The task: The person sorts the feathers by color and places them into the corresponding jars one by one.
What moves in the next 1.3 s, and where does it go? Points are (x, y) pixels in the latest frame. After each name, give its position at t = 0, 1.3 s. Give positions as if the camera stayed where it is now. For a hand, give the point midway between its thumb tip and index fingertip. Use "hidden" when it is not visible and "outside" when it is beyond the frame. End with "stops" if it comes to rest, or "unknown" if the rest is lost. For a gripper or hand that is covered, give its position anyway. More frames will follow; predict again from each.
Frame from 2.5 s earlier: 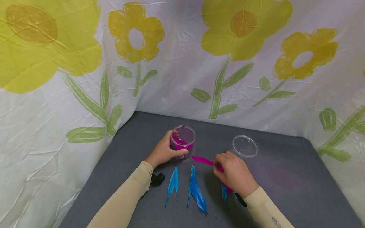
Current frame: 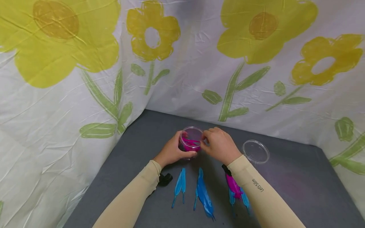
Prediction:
right hand: (199, 142) (214, 156)

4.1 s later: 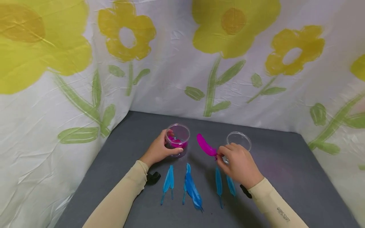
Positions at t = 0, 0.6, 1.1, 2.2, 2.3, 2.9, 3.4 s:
large magenta feather: (206, 146) (190, 133) (181, 132) (177, 131) (177, 132) (176, 139) hidden
right hand: (216, 158) (199, 145) (188, 143) (182, 140) (182, 140) (177, 137) (214, 136)

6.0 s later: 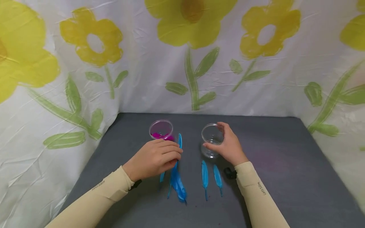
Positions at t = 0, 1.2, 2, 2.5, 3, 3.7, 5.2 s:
small blue feather: (180, 143) (203, 140) (204, 144) (204, 144) (204, 144) (204, 145) hidden
large blue feather: (179, 186) (179, 186) (179, 186) (179, 186) (181, 192) hidden (202, 136)
left hand: (175, 159) (200, 140) (197, 139) (185, 167) (183, 196) (185, 201) (211, 157)
right hand: (207, 133) (201, 136) stops

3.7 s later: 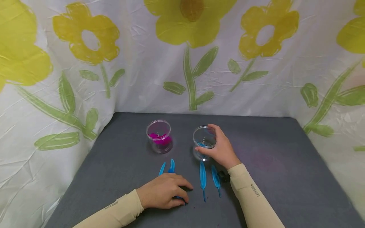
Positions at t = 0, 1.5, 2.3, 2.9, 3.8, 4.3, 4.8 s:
left hand: (183, 203) (210, 159) (213, 144) (201, 138) (171, 163) (156, 183) (155, 181)

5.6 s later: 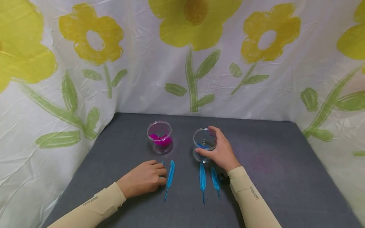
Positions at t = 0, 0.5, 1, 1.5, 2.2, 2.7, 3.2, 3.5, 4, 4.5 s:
small blue feather: (163, 165) (169, 164) (176, 163) (204, 146) (209, 146) (210, 147) (205, 145) hidden hidden hidden
left hand: (158, 180) (168, 176) (181, 163) (191, 145) (200, 142) (201, 141) (194, 143) (184, 150) (168, 181) (166, 189)

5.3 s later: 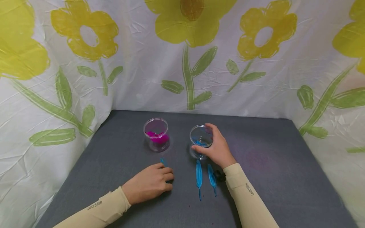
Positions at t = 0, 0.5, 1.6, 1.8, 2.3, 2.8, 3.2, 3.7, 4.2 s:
small blue feather: (163, 163) hidden hidden (187, 140) (198, 134) (201, 138) (201, 144) hidden hidden
left hand: (166, 185) (167, 182) (181, 143) (183, 134) (193, 129) (197, 135) (197, 135) (192, 135) (190, 142)

